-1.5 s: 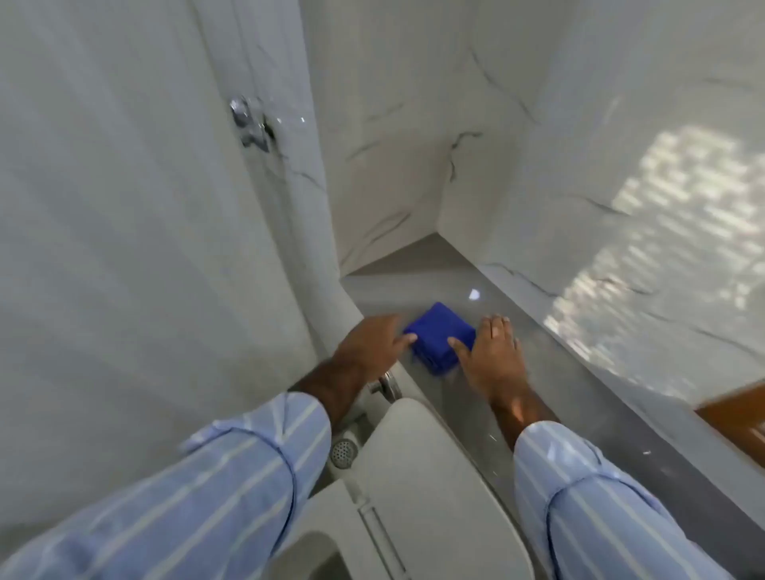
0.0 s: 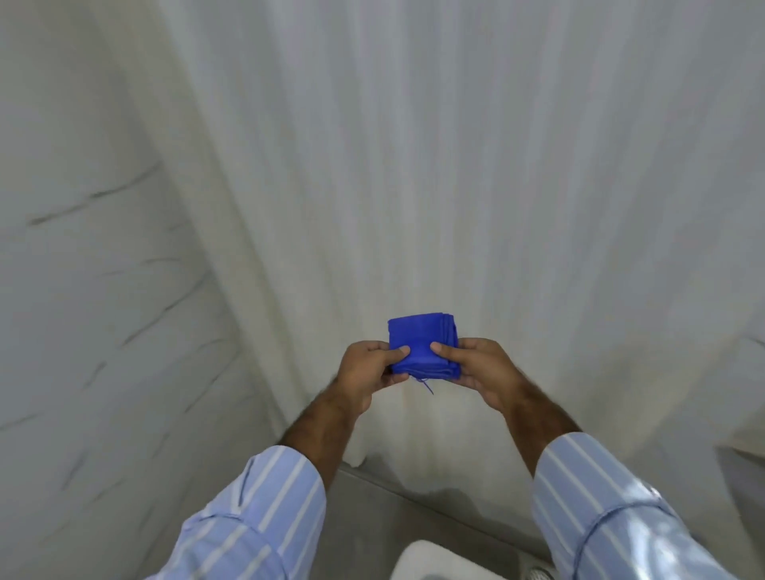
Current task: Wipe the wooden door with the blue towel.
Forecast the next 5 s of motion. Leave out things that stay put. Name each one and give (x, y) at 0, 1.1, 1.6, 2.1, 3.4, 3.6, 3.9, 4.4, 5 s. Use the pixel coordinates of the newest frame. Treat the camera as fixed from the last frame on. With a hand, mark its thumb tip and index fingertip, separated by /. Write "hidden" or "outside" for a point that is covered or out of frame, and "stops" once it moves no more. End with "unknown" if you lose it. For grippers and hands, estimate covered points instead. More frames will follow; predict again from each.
folded blue towel: (423, 346) outside outside outside outside outside outside outside outside
left hand: (404, 350)/(400, 356) outside outside unknown
right hand: (428, 346)/(430, 349) outside outside outside outside outside outside outside outside

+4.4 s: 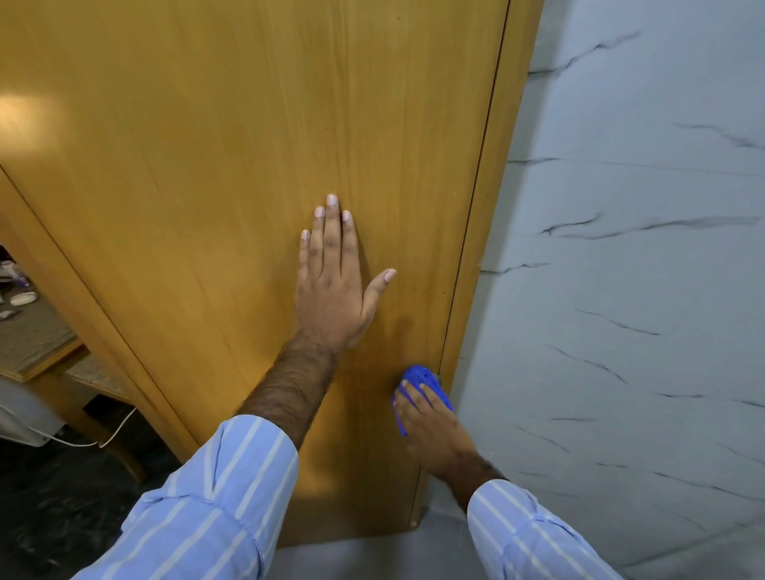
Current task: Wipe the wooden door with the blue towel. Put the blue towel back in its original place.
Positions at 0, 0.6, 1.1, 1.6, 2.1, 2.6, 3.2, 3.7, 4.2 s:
folded blue towel: (422, 392) (433, 395) (435, 394) (435, 397) (488, 424) (714, 577) hidden hidden hidden
left hand: (386, 265)/(338, 215) (389, 265)/(339, 216) (425, 390)/(411, 398) (417, 399)/(423, 404) (462, 417)/(464, 421) (675, 544)/(673, 545) unknown
right hand: (409, 437)/(401, 394) (396, 430)/(428, 377) (399, 445)/(429, 377) (445, 389)/(466, 375) (510, 411)/(508, 416) outside unknown

